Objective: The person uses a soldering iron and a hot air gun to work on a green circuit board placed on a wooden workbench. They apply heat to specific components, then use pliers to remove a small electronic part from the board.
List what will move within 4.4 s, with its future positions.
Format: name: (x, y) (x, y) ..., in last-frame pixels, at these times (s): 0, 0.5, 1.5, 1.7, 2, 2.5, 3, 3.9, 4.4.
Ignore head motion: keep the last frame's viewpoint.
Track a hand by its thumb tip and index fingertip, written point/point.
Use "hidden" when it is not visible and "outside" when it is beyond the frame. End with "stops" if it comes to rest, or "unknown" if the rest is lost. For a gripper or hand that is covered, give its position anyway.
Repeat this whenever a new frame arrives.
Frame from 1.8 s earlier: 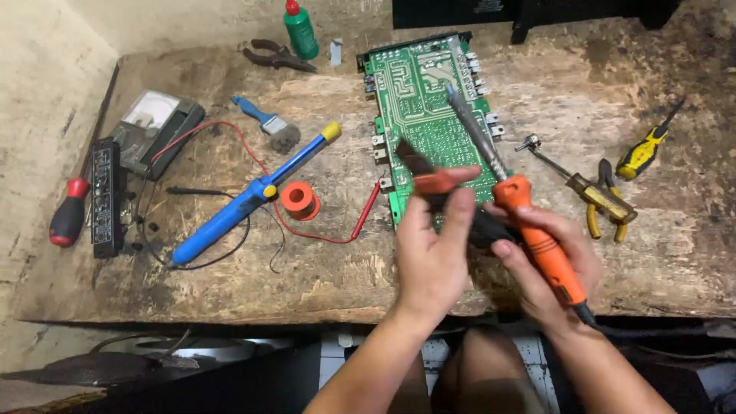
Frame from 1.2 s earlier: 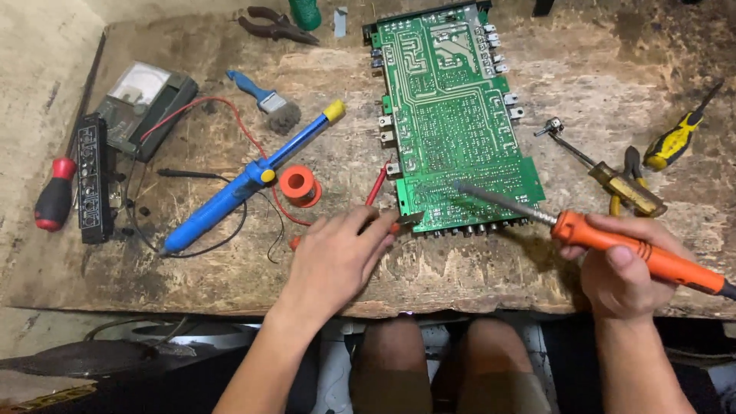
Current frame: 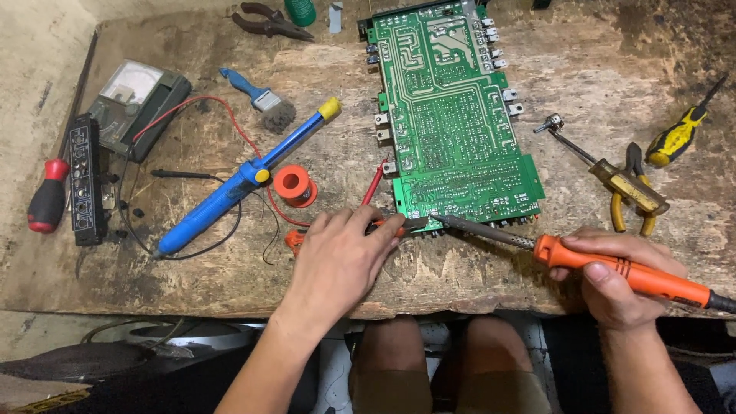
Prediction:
orange soldering iron: (569, 255) (563, 258) (574, 258) (571, 260) (569, 256) (577, 258) (578, 242) (578, 243) (573, 246)
black and orange utility knife: (359, 232) (360, 234) (357, 234) (356, 238) (370, 225) (373, 233) (375, 222) (371, 219) (371, 215)
left hand: (398, 243)/(399, 214) (393, 245)/(401, 217) (391, 237)/(392, 213) (388, 233)/(376, 212) (414, 223)/(374, 196) (407, 235)/(405, 215) (400, 212)/(400, 189) (407, 206)/(410, 207) (407, 204)/(408, 203)
right hand: (586, 267)/(576, 238) (580, 269)/(573, 250) (601, 277)/(591, 250) (595, 277)/(582, 252) (594, 268)/(585, 246) (603, 270)/(592, 241) (607, 252)/(591, 225) (601, 253)/(587, 229) (593, 256)/(584, 229)

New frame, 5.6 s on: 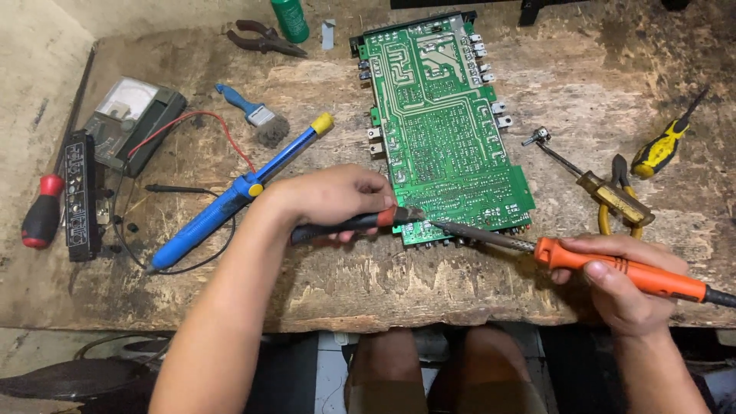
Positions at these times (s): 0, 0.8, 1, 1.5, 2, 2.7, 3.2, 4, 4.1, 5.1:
orange soldering iron: (567, 255) (565, 250) (565, 246) (569, 241) (519, 252) outside (534, 306) (579, 201) (567, 207) (561, 214)
black and orange utility knife: (351, 223) (360, 243) (361, 242) (362, 245) (461, 238) (619, 160) (595, 156) stops
blue desoldering pump: (243, 192) (243, 192) (243, 192) (243, 192) (243, 192) (226, 183) (433, 390) (233, 150) (275, 117) (291, 142)
left hand: (390, 203)/(384, 221) (390, 225)/(394, 220) (390, 226)/(395, 218) (382, 216)/(394, 220) (441, 244)/(430, 213) (226, 201)/(211, 197) outside/(445, 357) (200, 181)/(282, 124) (234, 133)/(296, 78) (254, 166)/(307, 105)
right hand: (587, 263)/(577, 242) (588, 256)/(571, 234) (590, 255)/(571, 231) (599, 246)/(574, 227) (489, 303)/(516, 265) (682, 216)/(715, 180) (586, 406)/(530, 339) (616, 200)/(581, 182) (598, 202)/(569, 190) (589, 205)/(560, 196)

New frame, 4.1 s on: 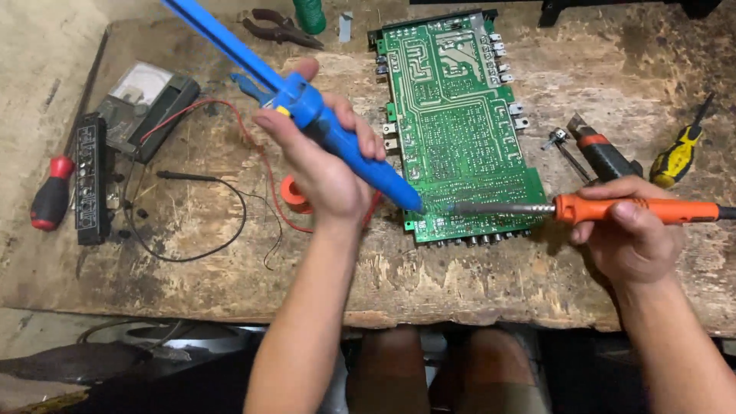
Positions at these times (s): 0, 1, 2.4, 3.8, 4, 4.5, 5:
orange soldering iron: (584, 209) (576, 216) (534, 342) (627, 189) (618, 204) (590, 210) (590, 209)
blue desoldering pump: (301, 106) (312, 132) outside (364, 151) (347, 133) (338, 121) (338, 114)
left hand: (261, 120)/(322, 68) (276, 155)/(329, 96) outside/(478, 409) (310, 116)/(363, 136) (294, 130)/(374, 135) (298, 141)/(381, 139) (298, 137)/(359, 82)
right hand: (616, 206)/(587, 193) (606, 208)/(576, 198) (577, 407)/(548, 347) (657, 223)/(655, 223) (662, 195)/(639, 194) (620, 194)/(604, 201) (620, 194)/(603, 196)

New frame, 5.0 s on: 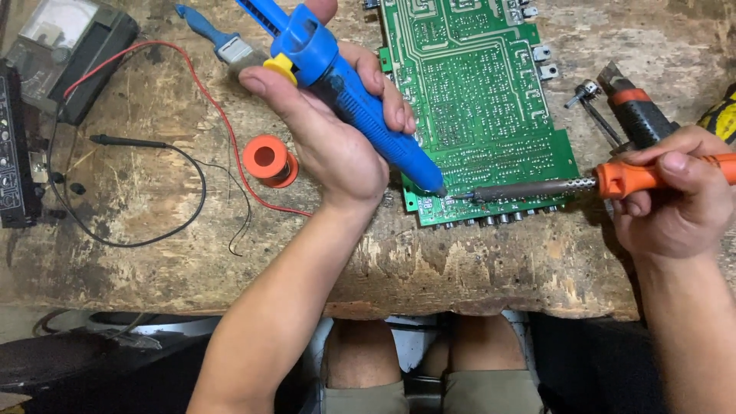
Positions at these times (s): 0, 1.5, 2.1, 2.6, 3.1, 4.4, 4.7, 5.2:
orange soldering iron: (623, 179) (622, 175) (708, 146) (657, 306) (697, 142) (608, 139) stops
blue desoldering pump: (308, 51) (339, 78) (296, 18) (484, 398) (444, 319) (382, 192) stops
left hand: (248, 82)/(336, 0) (323, 106)/(366, 46) (351, 86)/(381, 36) (467, 411)/(469, 372) (470, 358)/(448, 313) (421, 205)/(387, 164) (421, 203)/(395, 165) (422, 202)/(375, 153)
right hand: (667, 162)/(642, 164) (666, 152)/(639, 163) outside (705, 367)/(664, 331) outside/(727, 130) (648, 108)/(620, 107) (644, 112)/(612, 119) (656, 117)/(620, 119)

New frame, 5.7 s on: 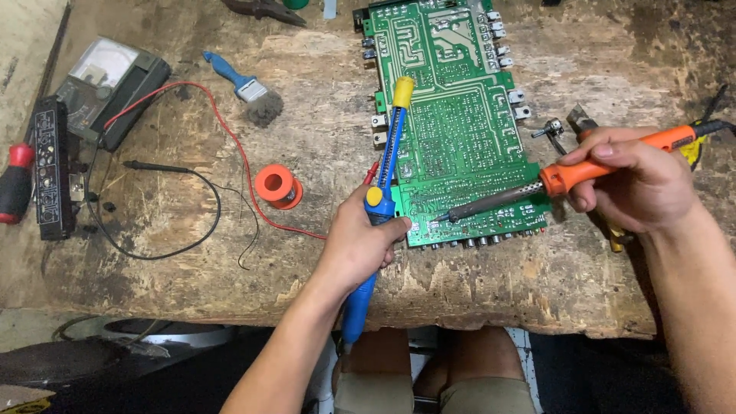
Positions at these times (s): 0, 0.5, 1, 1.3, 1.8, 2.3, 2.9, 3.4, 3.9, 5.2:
orange soldering iron: (569, 176) (571, 176) (572, 177) (573, 178) (572, 179) (649, 156) (530, 372) (592, 330) outside hidden
blue desoldering pump: (377, 209) (367, 218) (240, 221) (274, 217) (311, 237) (221, 252) outside (494, 351) (703, 106) (704, 114)
left hand: (410, 223)/(385, 185) (399, 221)/(383, 210) (216, 281)/(249, 169) (269, 284)/(283, 169) (332, 313)/(307, 193) (205, 329)/(235, 198) outside/(468, 381) (451, 352)/(463, 290) (433, 261)/(395, 228) (405, 242)/(400, 241)
right hand: (596, 156)/(571, 158) (602, 154)/(573, 154) (605, 154)/(585, 139) (603, 157)/(579, 153) (601, 157)/(574, 156) (698, 138)/(651, 141) outside/(513, 375) (580, 410)/(584, 355) (734, 191)/outside (711, 214)/(714, 164)

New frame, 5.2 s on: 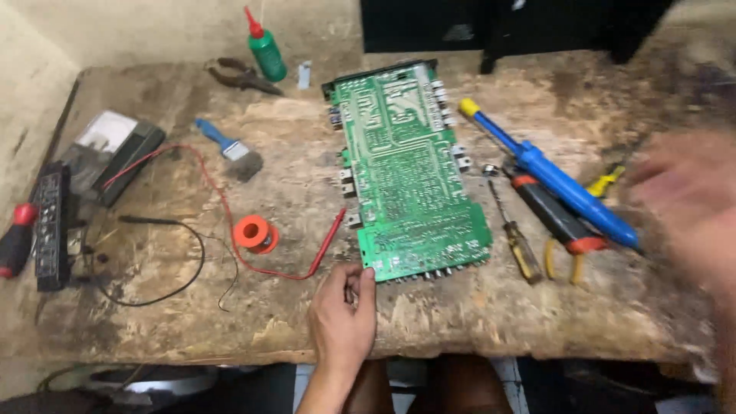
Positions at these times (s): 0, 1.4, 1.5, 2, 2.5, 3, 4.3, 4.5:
small blue-handled brush: (230, 147) (217, 142) (229, 146) (418, 235) (412, 260) (539, 215) (573, 201) (573, 201)
green circuit board: (404, 173) (404, 173) (404, 173) (404, 173) (404, 173) (404, 173) (409, 153) (408, 153)
left hand: (368, 275)/(365, 274) (357, 289)/(357, 288) (339, 284)/(350, 281) (365, 278)/(361, 276) (363, 280)/(360, 280) (362, 277)/(362, 278) (366, 235)/(371, 244) (364, 234)/(368, 242)
right hand: (608, 239)/(600, 199) (226, 160)/(234, 143) (225, 162)/(239, 146) (390, 251)/(393, 219) (398, 280)/(397, 261) (502, 240)/(515, 224) (404, 264)/(406, 264) (404, 262)/(407, 262)

